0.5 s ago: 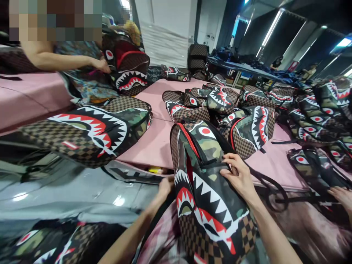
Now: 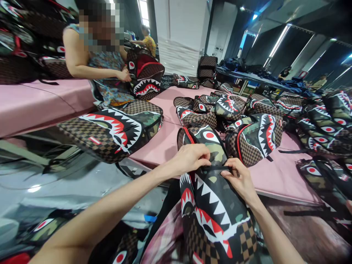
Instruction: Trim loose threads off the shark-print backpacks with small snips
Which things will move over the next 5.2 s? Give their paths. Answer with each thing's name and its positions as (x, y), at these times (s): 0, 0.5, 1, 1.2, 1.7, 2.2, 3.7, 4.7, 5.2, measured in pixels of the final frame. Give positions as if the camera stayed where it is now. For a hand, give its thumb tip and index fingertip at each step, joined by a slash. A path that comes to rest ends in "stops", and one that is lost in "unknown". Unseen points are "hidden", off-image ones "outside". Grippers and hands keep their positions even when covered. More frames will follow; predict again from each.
shark-print backpack: (215, 202) (216, 198) (206, 191) (205, 189) (204, 189) (203, 185) (212, 192) (205, 184) (200, 183)
small dark thread snips: (233, 172) (238, 177) hidden hidden hidden (240, 160) (253, 178) hidden hidden
left hand: (210, 160)/(206, 160) (208, 168)/(208, 166) (199, 160)/(196, 167) (198, 160)/(196, 166) (196, 160)/(195, 166) (192, 148)/(190, 162) (183, 167)/(184, 169) (176, 163)/(176, 166) (182, 146)/(181, 152)
right hand: (222, 172)/(224, 170) (228, 175)/(230, 174) (223, 166)/(221, 158) (209, 166)/(209, 163) (210, 164)/(207, 168) (222, 156)/(224, 147) (247, 176)/(245, 176) (240, 179)/(238, 178) (237, 181)/(236, 181)

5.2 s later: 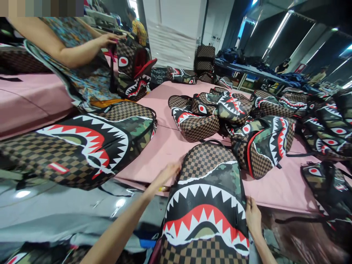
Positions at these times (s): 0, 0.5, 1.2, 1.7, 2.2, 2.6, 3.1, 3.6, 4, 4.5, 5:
shark-print backpack: (206, 207) (186, 236) (228, 242) (224, 251) (226, 239) (219, 226) (208, 228) (200, 231) (196, 231) (199, 234) (201, 237)
small dark thread snips: hidden hidden (251, 248) outside outside hidden hidden hidden hidden hidden hidden
left hand: (182, 162)/(181, 168) (206, 208)/(191, 218) (234, 232)/(243, 211) (233, 218)/(243, 206) outside outside outside outside outside outside outside

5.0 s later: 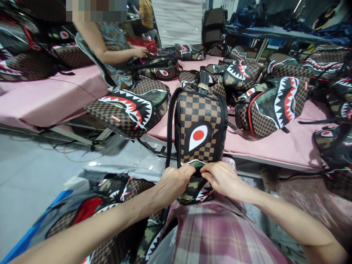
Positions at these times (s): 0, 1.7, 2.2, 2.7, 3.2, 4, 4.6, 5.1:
shark-print backpack: (199, 145) (215, 148) (219, 153) (226, 161) (232, 156) (236, 154) (234, 150) (232, 150)
small dark thread snips: hidden hidden (234, 147) (238, 159) (241, 171) hidden hidden (246, 181)
left hand: (183, 174)/(188, 175) (178, 142)/(179, 141) (227, 135)/(239, 125) (231, 147)/(249, 134) (231, 134)/(230, 134) (238, 180)/(237, 178) (224, 160)/(216, 169) (220, 152)/(215, 155)
right hand: (203, 174)/(201, 175) (201, 178)/(196, 180) (232, 149)/(226, 135) (231, 163)/(230, 155) (238, 169)/(238, 171) (244, 186)/(239, 182) (246, 175)/(238, 172) (244, 171)/(237, 168)

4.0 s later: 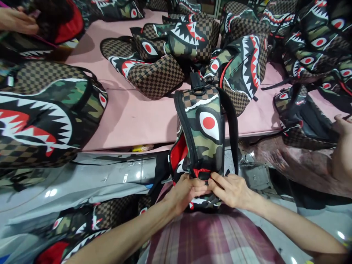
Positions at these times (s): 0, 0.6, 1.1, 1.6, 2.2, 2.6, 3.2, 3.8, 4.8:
shark-print backpack: (202, 150) (198, 148) (196, 148) (196, 147) (194, 146) (193, 146) (194, 148) stops
small dark thread snips: hidden hidden (215, 184) (214, 171) hidden hidden hidden (212, 161) hidden
left hand: (208, 184)/(207, 179) (187, 165)/(180, 178) (183, 154)/(177, 160) (176, 151)/(176, 156) (183, 159)/(178, 154) (187, 159)/(180, 154) (188, 157)/(184, 154) (183, 160)/(182, 155) (186, 184)/(195, 177)
right hand: (216, 187)/(210, 182) (214, 177)/(206, 173) (211, 173)/(204, 170) (209, 165)/(204, 162) (191, 155)/(191, 151) (189, 154)/(189, 152) (196, 152)/(197, 149) (198, 168)/(200, 155) (196, 160)/(196, 152)

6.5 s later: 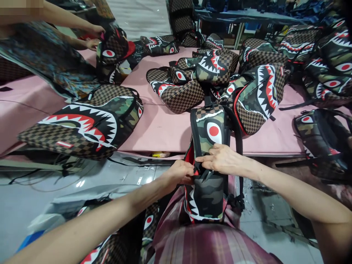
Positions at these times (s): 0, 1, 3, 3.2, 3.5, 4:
shark-print backpack: (209, 163) (209, 163) (209, 159) (205, 162) (213, 163) (210, 127)
small dark thread snips: hidden hidden (248, 179) (231, 175) (269, 178) hidden
left hand: (196, 177)/(197, 176) (195, 166)/(196, 167) (204, 147)/(196, 130) (202, 138)/(198, 138) (197, 154)/(194, 155) (197, 153)/(196, 159)
right hand: (207, 166)/(207, 167) (229, 190)/(214, 180) (237, 172)/(233, 167) (223, 172)/(221, 166) (246, 168)/(243, 166) (263, 144)/(264, 130)

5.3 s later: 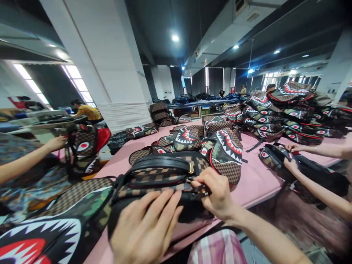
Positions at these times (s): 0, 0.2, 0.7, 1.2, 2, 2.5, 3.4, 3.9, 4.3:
shark-print backpack: (159, 192) (165, 193) (171, 195) (166, 200) (162, 228) (158, 221) (159, 192) (170, 187) (170, 204)
small dark thread snips: (202, 190) (199, 202) (202, 185) (211, 226) (192, 203) hidden hidden (204, 169) (226, 172)
left hand: (159, 200)/(161, 184) (173, 202)/(176, 185) (185, 205)/(180, 190) (161, 233)/(151, 205) (178, 234)/(167, 214) (193, 236)/(176, 221) (162, 163)/(164, 167) (118, 184)/(127, 187) (128, 198)/(150, 193)
right hand: (199, 183)/(195, 184) (196, 187)/(190, 188) (206, 176)/(202, 182) (202, 212)/(194, 204) (180, 188)/(173, 184) (157, 178)/(156, 182) (186, 171)/(186, 179) (193, 174)/(195, 177) (205, 179)/(207, 179)

